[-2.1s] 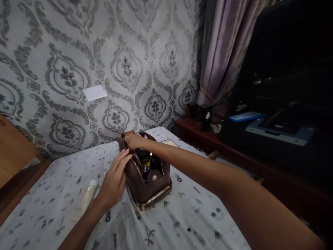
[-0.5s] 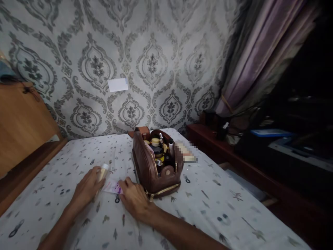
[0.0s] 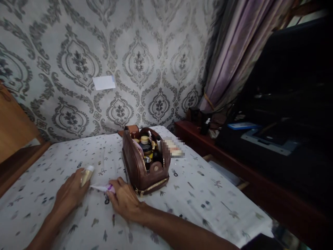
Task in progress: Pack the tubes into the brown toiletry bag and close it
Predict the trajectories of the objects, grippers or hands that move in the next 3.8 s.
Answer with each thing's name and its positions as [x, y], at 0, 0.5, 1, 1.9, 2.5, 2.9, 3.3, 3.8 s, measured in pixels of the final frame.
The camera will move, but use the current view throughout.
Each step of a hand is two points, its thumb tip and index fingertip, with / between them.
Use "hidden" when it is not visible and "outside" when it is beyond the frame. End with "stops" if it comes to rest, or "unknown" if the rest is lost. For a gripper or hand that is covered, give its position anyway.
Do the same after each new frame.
pink and white tube: [103, 188] [105, 176] [100, 183] [109, 180] [97, 187] [104, 191] [103, 190] [139, 128]
left hand: [88, 178]/[84, 172] [90, 171]/[95, 167] [94, 172]/[97, 172] [106, 189]/[109, 177] [94, 177]/[95, 169] [104, 180]/[104, 175] [92, 172]/[98, 170] [97, 173]/[102, 176]
right hand: [107, 194]/[107, 186] [113, 174]/[110, 182] [104, 183]/[101, 189] [108, 178]/[106, 184] [106, 185]/[108, 177] [99, 198]/[103, 191] [96, 203]/[102, 181] [143, 134]/[142, 124]

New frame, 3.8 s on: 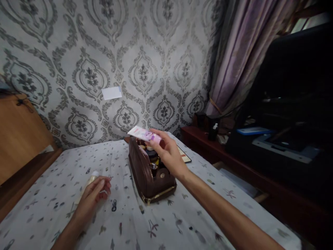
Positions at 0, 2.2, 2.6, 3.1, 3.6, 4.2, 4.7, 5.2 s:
pink and white tube: [145, 135] hidden [140, 142] [142, 145] stops
left hand: [106, 178]/[110, 182] [120, 191]/[123, 198] [121, 194]/[123, 199] [121, 194]/[123, 200] [101, 180]/[101, 179] [95, 184]/[91, 179] [98, 179]/[104, 175] [100, 184]/[108, 175]

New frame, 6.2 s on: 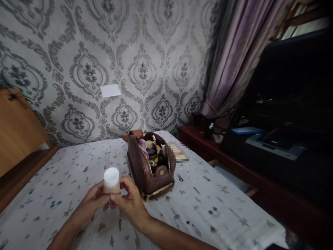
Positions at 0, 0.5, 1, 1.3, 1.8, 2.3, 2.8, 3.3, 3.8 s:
cream tube with white cap: [111, 183] [124, 196] [160, 143] [151, 143] [145, 144] [148, 142] [154, 138] [145, 145] hidden
left hand: [112, 194]/[117, 189] [111, 192]/[113, 196] [116, 194]/[120, 197] [117, 197]/[122, 199] [118, 202]/[124, 203] [118, 205]/[124, 204] [120, 205]/[125, 204] stops
right hand: [109, 196]/[114, 189] [124, 206]/[125, 184] [161, 148]/[165, 141] [153, 148]/[154, 143] [149, 148]/[149, 146] [154, 149]/[151, 139] [151, 128]/[153, 124] [138, 135]/[139, 136] unknown

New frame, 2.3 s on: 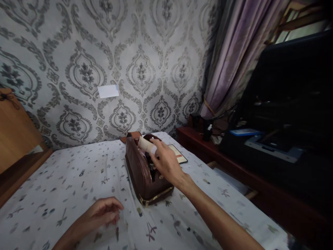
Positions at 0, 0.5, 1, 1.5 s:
cream tube with white cap: [147, 146] [152, 142] [144, 148] hidden
right hand: [154, 152]/[150, 142] [151, 131]/[153, 126] [137, 137]/[137, 138] unknown

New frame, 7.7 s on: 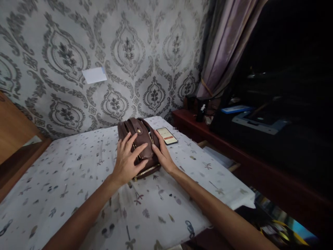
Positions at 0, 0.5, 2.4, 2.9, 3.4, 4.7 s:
left hand: [145, 157]/[148, 144] [132, 140]/[126, 126] [124, 124]/[125, 127] unknown
right hand: [152, 144]/[154, 130] [155, 134]/[152, 125] [130, 140]/[132, 124] [130, 140]/[132, 124] [129, 141]/[133, 126] [132, 119]/[133, 121]

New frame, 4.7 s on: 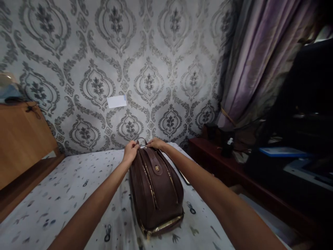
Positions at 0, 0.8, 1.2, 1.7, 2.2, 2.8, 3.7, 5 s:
left hand: [140, 142]/[138, 146] [141, 143]/[139, 147] [140, 145]/[139, 148] [143, 145]/[141, 147] [141, 149]/[143, 149] [137, 144]/[139, 145] [141, 150]/[140, 153] [144, 154]/[144, 154]
right hand: [146, 146]/[147, 148] [149, 137]/[147, 143] [150, 138]/[148, 144] [148, 138]/[147, 143] [150, 140]/[149, 146] [154, 140]/[152, 146] [154, 143]/[154, 149] [155, 147]/[153, 150]

